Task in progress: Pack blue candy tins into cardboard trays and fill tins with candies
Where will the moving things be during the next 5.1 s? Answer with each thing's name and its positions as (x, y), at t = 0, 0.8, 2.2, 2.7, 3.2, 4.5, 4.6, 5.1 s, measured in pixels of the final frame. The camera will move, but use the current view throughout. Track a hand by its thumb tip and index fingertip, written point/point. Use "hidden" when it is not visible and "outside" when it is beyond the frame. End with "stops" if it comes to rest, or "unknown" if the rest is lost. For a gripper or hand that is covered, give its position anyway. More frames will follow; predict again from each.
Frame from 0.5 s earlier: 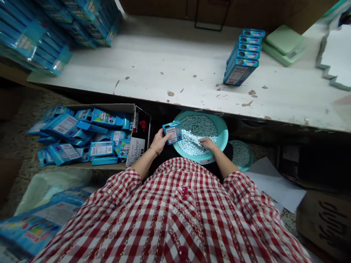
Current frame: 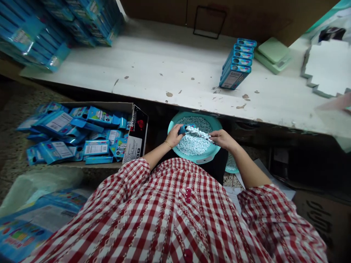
blue candy tin: (186, 130) (182, 129) (183, 130) (178, 126) (184, 129) (180, 128) (180, 128) (185, 132)
long metal scoop: (200, 134) (195, 136) (206, 133) (190, 143) (199, 137) (191, 144) (192, 143) (197, 135)
left hand: (184, 134)/(184, 127) (180, 134)/(177, 127) (179, 134)/(180, 127) (178, 130)/(174, 124) (181, 133)/(181, 126) (179, 133)/(176, 126) (179, 132)/(176, 126) (181, 136)/(183, 129)
right hand: (209, 139)/(205, 140) (203, 140)/(200, 138) (212, 136)/(207, 135) (196, 146)/(192, 145) (205, 141)/(199, 140) (200, 146)/(194, 145) (204, 146)/(197, 144) (205, 137)/(200, 139)

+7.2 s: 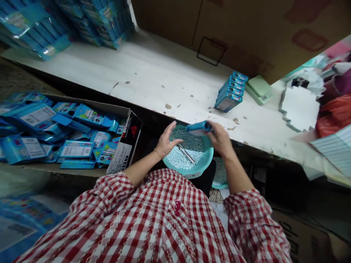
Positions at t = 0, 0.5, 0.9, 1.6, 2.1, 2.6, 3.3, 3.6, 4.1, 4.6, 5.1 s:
blue candy tin: (199, 129) (225, 107) stops
blue candy tin: hidden hidden hidden (116, 120) (158, 176) (162, 155) (167, 141) (176, 144) (175, 143) (169, 139) (174, 140)
long metal scoop: (186, 153) (186, 153) (186, 153) (181, 150) (190, 149) (180, 152) (191, 149) (191, 148) (194, 145) (177, 154) (188, 150)
left hand: (180, 140)/(176, 125) (116, 126)/(113, 121) (122, 131)/(119, 120) (113, 118)/(110, 114) (150, 182)/(158, 169) (161, 156)/(162, 152) (165, 146)/(164, 137) (174, 148)/(176, 140) (170, 147)/(172, 139) (167, 144)/(164, 136) (170, 145)/(170, 138)

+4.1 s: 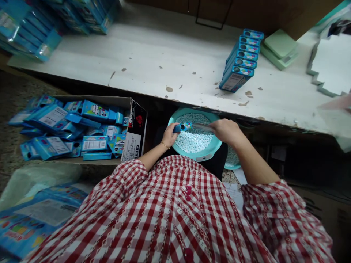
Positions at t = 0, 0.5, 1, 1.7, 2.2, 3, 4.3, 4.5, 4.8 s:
blue candy tin: (183, 128) (176, 124) (182, 125) (183, 127) (179, 124) (186, 130) (182, 126) (185, 128) (185, 130)
long metal scoop: (203, 128) (186, 139) (196, 133) (203, 130) (187, 141) (192, 131) (196, 135) (193, 133) (189, 132)
left hand: (178, 132)/(179, 124) (175, 130)/(171, 122) (178, 131)/(177, 123) (178, 132)/(178, 125) (177, 130)/(174, 122) (181, 134)/(184, 126) (178, 131)/(177, 124) (180, 133)/(181, 126) (180, 134)/(182, 126)
right hand: (209, 128)/(207, 126) (194, 144)/(189, 142) (207, 139)/(199, 136) (212, 133)/(207, 132) (195, 145)/(190, 142) (202, 133)/(200, 134) (206, 140)/(198, 138) (206, 134)/(201, 137) (202, 133)/(202, 135)

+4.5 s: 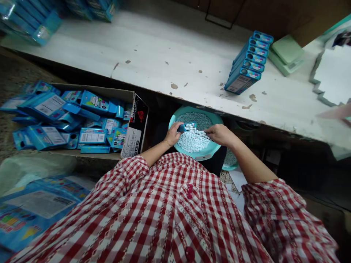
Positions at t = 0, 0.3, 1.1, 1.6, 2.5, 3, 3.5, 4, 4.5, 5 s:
blue candy tin: (188, 127) (187, 129) (185, 125) (185, 128) (189, 131) (190, 130) (188, 128) (234, 89) (240, 88) (240, 88)
blue candy tin: hidden hidden hidden hidden hidden hidden hidden hidden (126, 133) (119, 117)
long metal scoop: (200, 133) (196, 131) (196, 142) (195, 140) (195, 140) (195, 140) (195, 140) (195, 140) (195, 140) (188, 140)
left hand: (181, 132)/(184, 124) (182, 132)/(185, 125) (182, 131)/(180, 123) (181, 132)/(182, 125) (187, 136)/(188, 128) (186, 134)/(186, 126) (186, 133)/(186, 125) (159, 112)/(154, 100) (128, 136)/(124, 128) (122, 122)/(114, 105)
right hand: (209, 135)/(203, 136) (205, 133)/(204, 134) (203, 140)/(200, 139) unknown

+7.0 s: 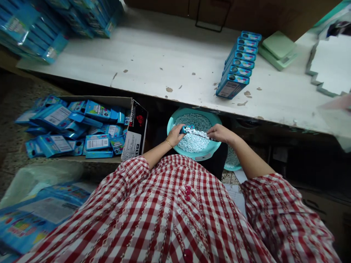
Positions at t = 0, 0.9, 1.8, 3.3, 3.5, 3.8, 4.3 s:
blue candy tin: (187, 129) (175, 126) (187, 128) (186, 127) (187, 129) (185, 128) (180, 125)
long metal scoop: (199, 134) (187, 142) (194, 131) hidden (194, 133) (202, 133) hidden
left hand: (185, 134)/(186, 126) (175, 127)/(172, 122) (184, 132)/(186, 125) (183, 131)/(183, 124) (183, 133)/(186, 126) (182, 131)/(182, 124) (180, 129)/(177, 122)
right hand: (207, 136)/(206, 140) (194, 145)/(192, 144) (205, 132)/(203, 136) unknown

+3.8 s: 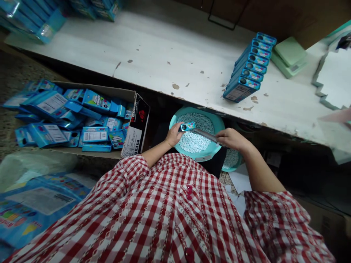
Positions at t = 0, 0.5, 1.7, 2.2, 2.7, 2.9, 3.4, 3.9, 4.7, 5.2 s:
blue candy tin: (187, 127) (183, 124) (192, 128) (235, 98) (235, 95) stops
blue candy tin: hidden hidden hidden hidden (130, 126) (124, 127) (121, 106) (167, 153) (187, 128) (187, 128)
long metal scoop: (206, 135) hidden (194, 139) (194, 139) (194, 139) (193, 137) (201, 131) (188, 142) (205, 134) (207, 133)
left hand: (184, 131)/(185, 124) (183, 129)/(180, 122) (187, 131)/(189, 123) (133, 108)/(128, 101) (134, 129)/(127, 122) (127, 131)/(122, 126) (119, 115)/(104, 103) (164, 157)/(168, 145) (185, 132)/(186, 124) (185, 132)/(185, 124)

